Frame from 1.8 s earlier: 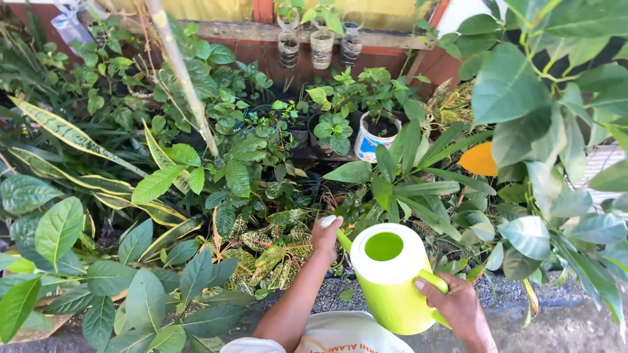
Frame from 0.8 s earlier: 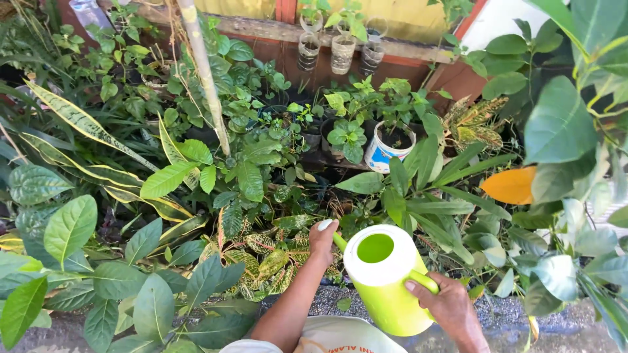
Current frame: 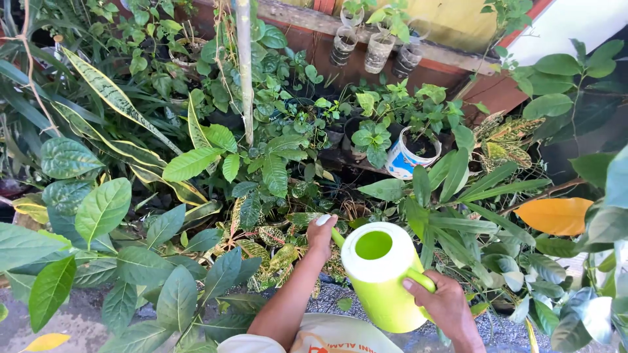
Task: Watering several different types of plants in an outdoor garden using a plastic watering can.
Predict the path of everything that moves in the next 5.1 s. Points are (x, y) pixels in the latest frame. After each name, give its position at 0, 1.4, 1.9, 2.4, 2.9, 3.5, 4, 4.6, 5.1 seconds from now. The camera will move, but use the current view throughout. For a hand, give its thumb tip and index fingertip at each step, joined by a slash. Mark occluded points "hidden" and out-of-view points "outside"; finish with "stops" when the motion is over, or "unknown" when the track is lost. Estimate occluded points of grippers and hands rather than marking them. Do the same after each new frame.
lime green watering can with white top: (385, 274) (398, 292) (378, 271) (401, 293) (423, 318) (391, 296) (362, 280) (399, 303) (421, 322)
left hand: (335, 217)/(326, 217) (345, 231)/(335, 229) (327, 218)/(321, 218) (343, 228)/(331, 224) (362, 248)/(351, 243) (334, 237)/(325, 235) (312, 226)/(304, 227) (343, 237)/(328, 233) (365, 248)/(351, 242)
right hand: (407, 284)/(411, 288) (424, 306)/(426, 309) (399, 278)/(405, 283) (428, 307)/(427, 306) (457, 338)/(459, 340) (417, 312)/(418, 310) (378, 288)/(387, 294) (428, 320)/(431, 322) (455, 341)/(456, 343)

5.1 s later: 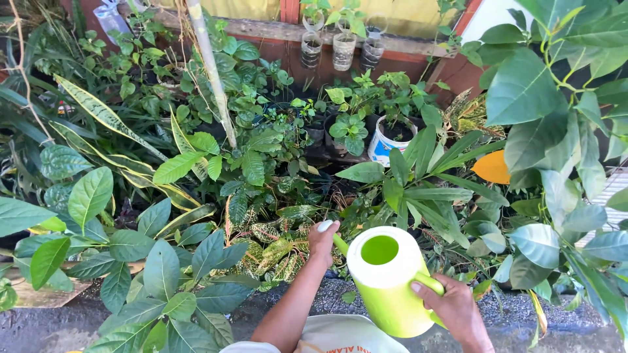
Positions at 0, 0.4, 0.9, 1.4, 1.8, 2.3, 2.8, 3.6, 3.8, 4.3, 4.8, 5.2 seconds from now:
lime green watering can with white top: (391, 279) (378, 269) (346, 247) (365, 254) (399, 276) (415, 288) (386, 265) (377, 252) (390, 262) (420, 288) (419, 285) (401, 264)
left hand: (338, 223)/(328, 222) (328, 219)/(321, 219) (305, 210)/(301, 213) (318, 208)/(308, 209) (348, 220)/(339, 218) (364, 227)/(354, 225) (341, 215)/(332, 215) (335, 204)/(324, 204) (345, 209)/(335, 207) (372, 225)/(360, 221) (372, 224)/(361, 222) (361, 211)/(356, 213)
right hand: (415, 286)/(419, 290) (397, 272)/(401, 277) (355, 241)/(363, 247) (384, 256)/(388, 262) (426, 284)/(426, 285) (444, 298)/(446, 301) (405, 266)/(409, 271) (392, 254)/(397, 259) (410, 267)/(413, 270) (447, 299)/(448, 302) (443, 295)/(444, 296) (418, 265)/(424, 272)

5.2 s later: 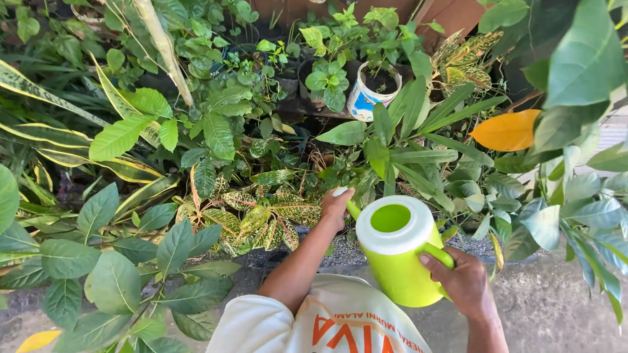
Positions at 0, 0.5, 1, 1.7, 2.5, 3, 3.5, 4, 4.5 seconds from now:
lime green watering can with white top: (399, 249) (392, 239) (411, 262) (414, 276) (403, 244) (413, 258) (421, 277) (407, 263) (392, 233)
left hand: (353, 189)/(347, 189) (347, 182)/(337, 182) (361, 196)/(349, 192) (366, 207)/(349, 201) (360, 183)/(356, 185) (367, 190)/(355, 186) (370, 205)/(357, 201) (357, 197)/(350, 195) (354, 174)/(349, 175)
right hand: (424, 259)/(428, 263) (412, 247)/(417, 250) (440, 277)/(439, 281) (446, 292)/(448, 298) (429, 247)/(431, 253) (444, 273)/(447, 279) (454, 295)/(455, 300) (435, 274)/(435, 280) (412, 235)/(416, 243)

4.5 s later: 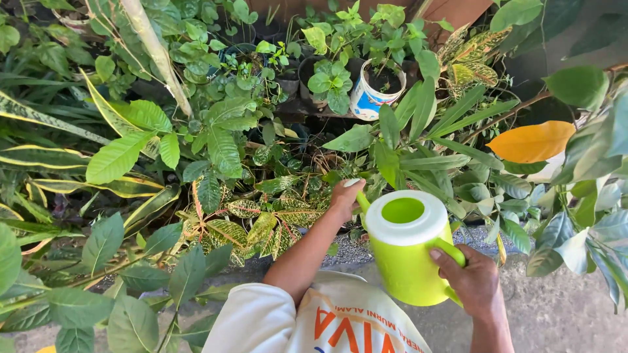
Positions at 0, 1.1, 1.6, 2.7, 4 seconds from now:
lime green watering can with white top: (409, 245) (416, 272) (406, 268) (380, 240) (358, 242)
left hand: (364, 181)/(358, 181) (356, 208)/(347, 205) (345, 207)/(335, 204) (323, 184)/(312, 181) (280, 207)/(269, 205)
right hand: (435, 254)/(438, 261) (451, 289)/(455, 292) (440, 283)/(441, 283) (410, 250)/(411, 251) (389, 250)/(389, 245)

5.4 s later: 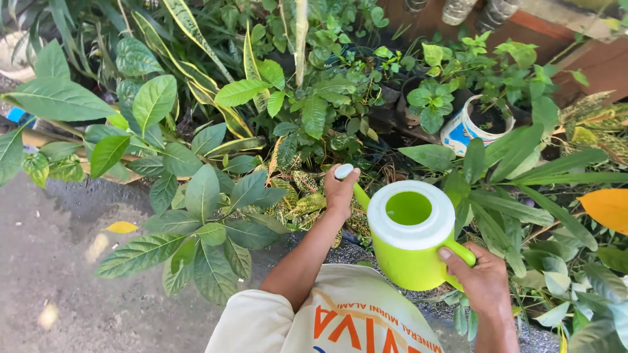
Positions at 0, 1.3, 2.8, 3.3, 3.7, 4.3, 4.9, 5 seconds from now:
lime green watering can with white top: (412, 235) (368, 199) (406, 234) (393, 202) (382, 179) (405, 206) (442, 258) (442, 258)
left hand: (357, 171)/(342, 164) (317, 157)/(310, 157) (347, 177)/(332, 168) (341, 152)/(331, 150) (335, 136)/(326, 138) (356, 149)/(343, 146) (391, 186)/(374, 177) (392, 186)/(376, 178)
right hand: (444, 252)/(447, 258) (382, 200)/(389, 201) (438, 247)/(442, 253) (418, 204)/(420, 207) (397, 173)/(401, 177) (430, 216)/(435, 226) (475, 281)/(479, 292) (475, 280)/(478, 291)

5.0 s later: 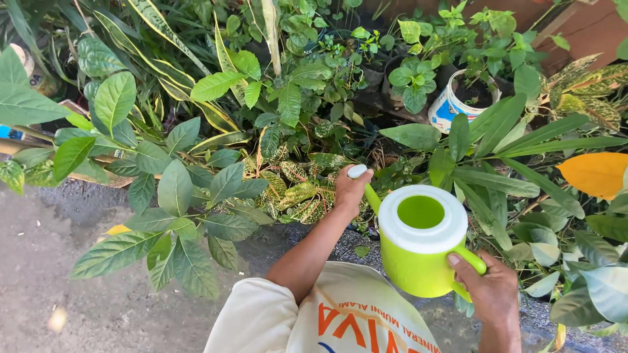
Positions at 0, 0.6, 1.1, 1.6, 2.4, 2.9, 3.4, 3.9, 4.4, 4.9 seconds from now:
lime green watering can with white top: (423, 239) (401, 208) (380, 172) (384, 177) (431, 247) (431, 241) (416, 216) (436, 242) (451, 270) (442, 253)
left hand: (371, 172)/(357, 165) (356, 151)/(346, 148) (346, 127)/(341, 129) (351, 130)/(341, 130) (388, 176)/(375, 168) (391, 174)/(381, 169) (381, 160)/(373, 158) (399, 173)/(385, 166) (411, 192)/(399, 184) (405, 181)/(394, 176)
right hand: (454, 258)/(458, 268) (424, 216)/(430, 226) (390, 167)/(396, 174) (398, 178)/(402, 185) (457, 268)/(459, 269) (455, 254)/(458, 263) (433, 217)/(437, 225) (461, 259)/(463, 270) (482, 295)/(483, 302) (468, 270)/(471, 279)

